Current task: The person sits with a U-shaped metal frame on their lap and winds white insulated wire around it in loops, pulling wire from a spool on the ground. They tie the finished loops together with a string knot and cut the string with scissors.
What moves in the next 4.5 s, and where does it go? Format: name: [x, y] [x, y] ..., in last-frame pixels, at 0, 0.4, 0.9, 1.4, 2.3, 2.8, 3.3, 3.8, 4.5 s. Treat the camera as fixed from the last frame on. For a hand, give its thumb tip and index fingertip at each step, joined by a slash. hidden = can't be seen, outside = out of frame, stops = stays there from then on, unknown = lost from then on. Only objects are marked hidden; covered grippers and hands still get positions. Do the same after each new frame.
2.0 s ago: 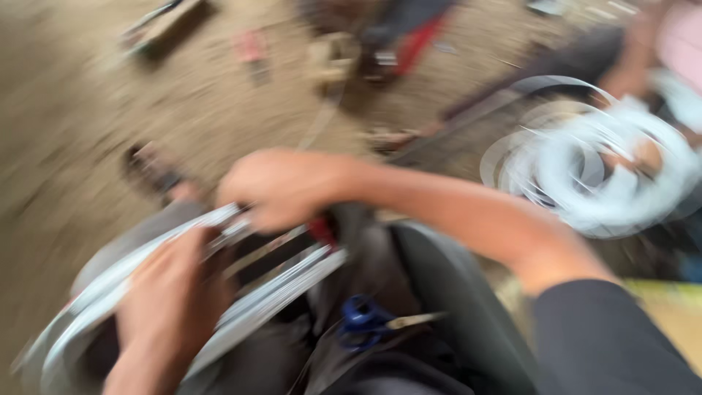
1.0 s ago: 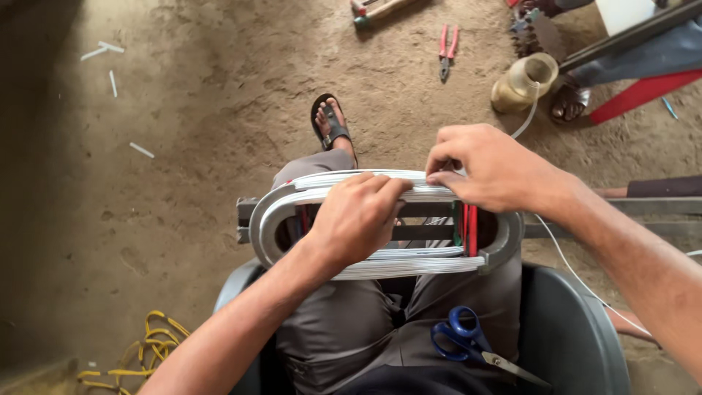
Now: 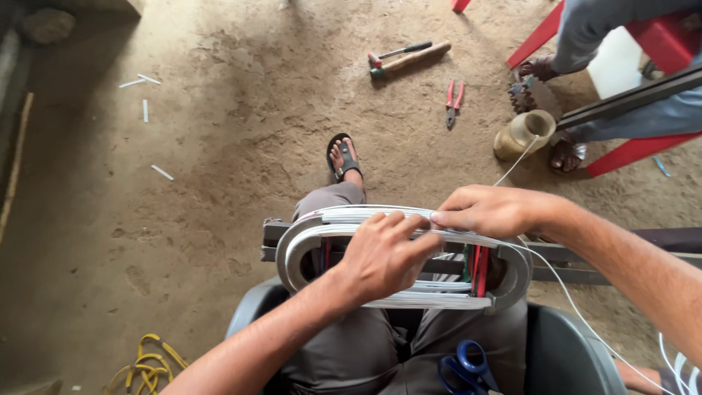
metal winding frame with white wire loops: [404, 258] [403, 260] [401, 258] [399, 260] [404, 253] [392, 228] [401, 255] stops
white tying string: [510, 170] [522, 171] [487, 177] [500, 178] [522, 154] [525, 162] [511, 167] [503, 167] [502, 170]
left hand: [427, 254]/[438, 241] [420, 263]/[445, 250] [415, 232]/[420, 216] [417, 221]/[416, 203] [423, 243]/[425, 243] [425, 216]/[424, 207] [414, 209]/[424, 189] [434, 228]/[428, 218] [441, 232]/[428, 217]
right hand: [434, 220]/[441, 223] [438, 220]/[442, 225] [449, 238]/[442, 224] [449, 241]/[432, 222] [468, 209]/[465, 208] [462, 203]/[454, 210] [447, 221]/[448, 222] [452, 221]/[452, 208] [449, 215]/[449, 219]

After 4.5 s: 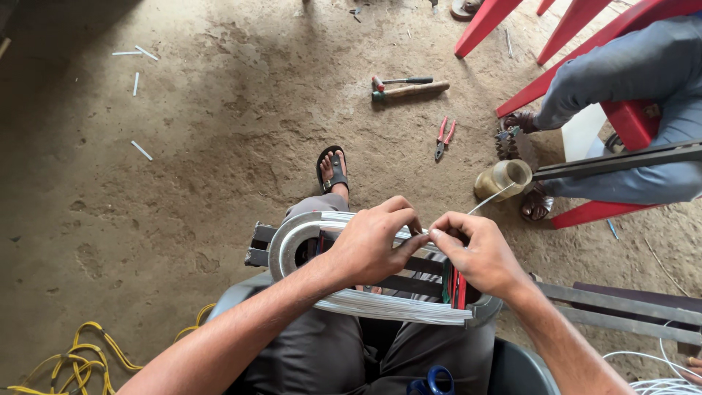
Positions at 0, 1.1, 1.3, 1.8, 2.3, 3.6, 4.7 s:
white tying string: [478, 205] [475, 221] [472, 232] [470, 230] [475, 220] [469, 207] [478, 205]
left hand: [426, 247]/[416, 232] [406, 224]/[412, 226] [400, 213]/[403, 217] [397, 185]/[393, 193] [396, 235]/[396, 237] [408, 248]/[402, 234] [399, 257]/[395, 247]
right hand: [433, 235]/[432, 239] [422, 257]/[422, 245] [418, 273]/[417, 258] [415, 277]/[415, 269] [399, 246]/[397, 238] [422, 239]/[423, 229] [422, 233]/[421, 231]

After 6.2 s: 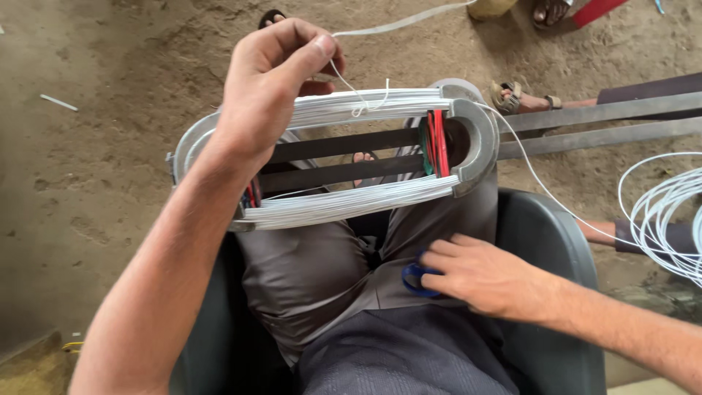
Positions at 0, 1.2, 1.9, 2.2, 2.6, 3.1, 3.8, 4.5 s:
blue-handled scissors: [422, 280] [459, 237] [502, 257] [527, 121] [457, 99] [459, 95] [501, 189] [426, 295]
white tying string: [349, 49] [368, 28] [373, 20] [384, 20] [394, 21] [399, 22] outside [410, 20]
left hand: [324, 42]/[334, 55] [327, 40]/[336, 52] [341, 54]/[345, 48] [349, 60]/[352, 51] [360, 66]/[360, 52] [363, 64]/[364, 53] [339, 39]/[345, 32] [357, 72]/[358, 61]
right hand: [457, 295]/[438, 286] [483, 236]/[459, 220] [550, 266]/[519, 234] [572, 166]/[572, 98] [505, 132]/[498, 79] [500, 123]/[492, 76] [546, 212]/[519, 173] [461, 269]/[432, 235]

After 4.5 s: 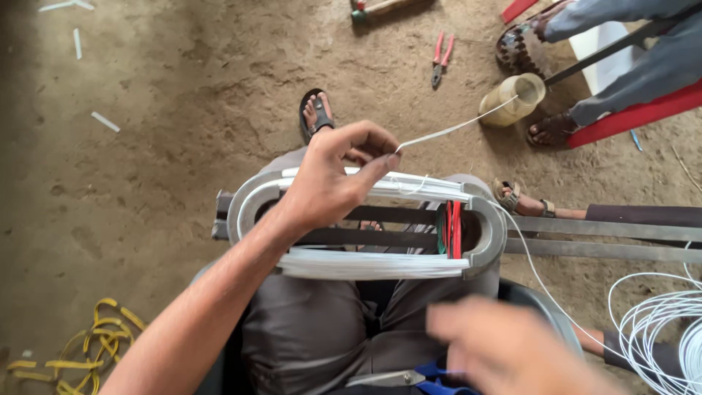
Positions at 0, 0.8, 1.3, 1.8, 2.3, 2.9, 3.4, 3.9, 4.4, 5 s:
metal winding frame with white wire loops: [367, 225] [367, 221] [355, 260] [356, 247] [353, 254] stops
white tying string: [444, 131] [461, 152] [472, 178] [494, 181] [487, 181] [489, 178] [459, 166] [455, 168] [444, 171] [441, 181]
left hand: [394, 160]/[395, 152] [364, 181]/[365, 176] [363, 283]/[388, 234] [427, 268]/[446, 219] [386, 261]/[392, 246] [385, 262]/[383, 243] [365, 275]/[368, 257] [384, 317]/[383, 292] [395, 263]/[398, 248] [384, 282]/[390, 263]
right hand: [458, 356]/[433, 315] [479, 165]/[471, 176] [474, 247]/[471, 247] [469, 252]/[466, 243] [455, 254]/[452, 234] [465, 247]/[457, 226] [424, 263]/[417, 243] [418, 257]/[411, 244] [420, 252]/[413, 235] [430, 274]/[392, 258]

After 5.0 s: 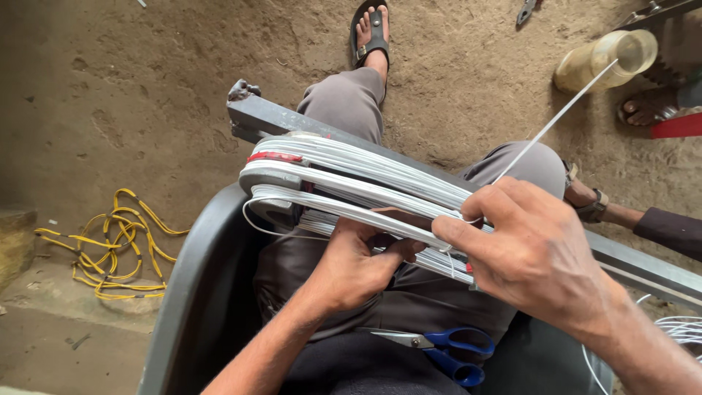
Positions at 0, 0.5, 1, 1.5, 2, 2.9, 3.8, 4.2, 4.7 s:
metal winding frame with white wire loops: [384, 208] [380, 209] [385, 210] [389, 207] [388, 204] [386, 204] [402, 209] [395, 216] [389, 209]
white tying string: [529, 148] [536, 133] [522, 134] [521, 125] [508, 138] [554, 125] [640, 145] [605, 145] [563, 145]
left hand: [418, 246]/[430, 227] [416, 235]/[424, 226] [421, 231]/[434, 216] [433, 219]/[436, 204] [430, 217]/[439, 202] [416, 280]/[420, 261] [435, 222]/[438, 213] [428, 218]/[440, 208] [443, 223]/[456, 202]
right hand: [476, 252]/[441, 226] [469, 218]/[468, 202] [477, 242]/[460, 215] [475, 248]/[454, 203] [469, 227]/[460, 198] [475, 223]/[474, 211] [540, 222]/[535, 208] [471, 213]/[457, 206] [478, 215]/[472, 214]

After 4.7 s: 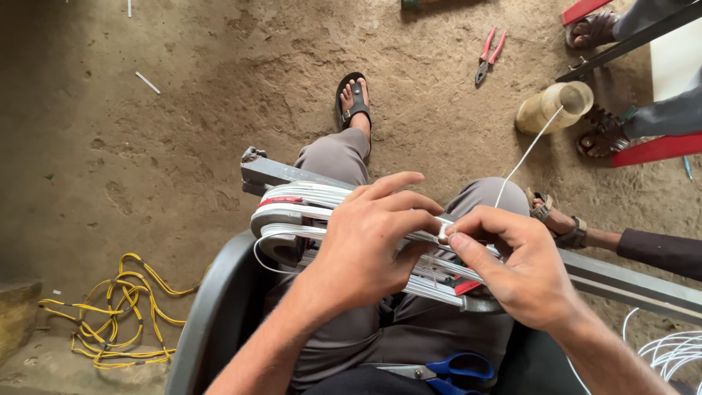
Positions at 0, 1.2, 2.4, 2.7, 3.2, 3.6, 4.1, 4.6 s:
white tying string: [509, 176] [524, 187] [521, 184] [534, 181] [516, 181] [516, 177] [512, 177] [509, 176]
left hand: [424, 248]/[431, 228] [403, 214]/[403, 206] [398, 175]/[391, 179] [401, 200]/[396, 200] [419, 176]/[424, 146] [412, 256]/[425, 237] [420, 256]/[411, 242] [417, 259]/[416, 234]
right hand: [455, 240]/[451, 241] [465, 274]/[449, 246] [461, 274]/[435, 232] [453, 257]/[449, 239] [436, 254]/[431, 248] [435, 253]/[427, 253] [443, 251]/[443, 232] [439, 244]/[437, 246]

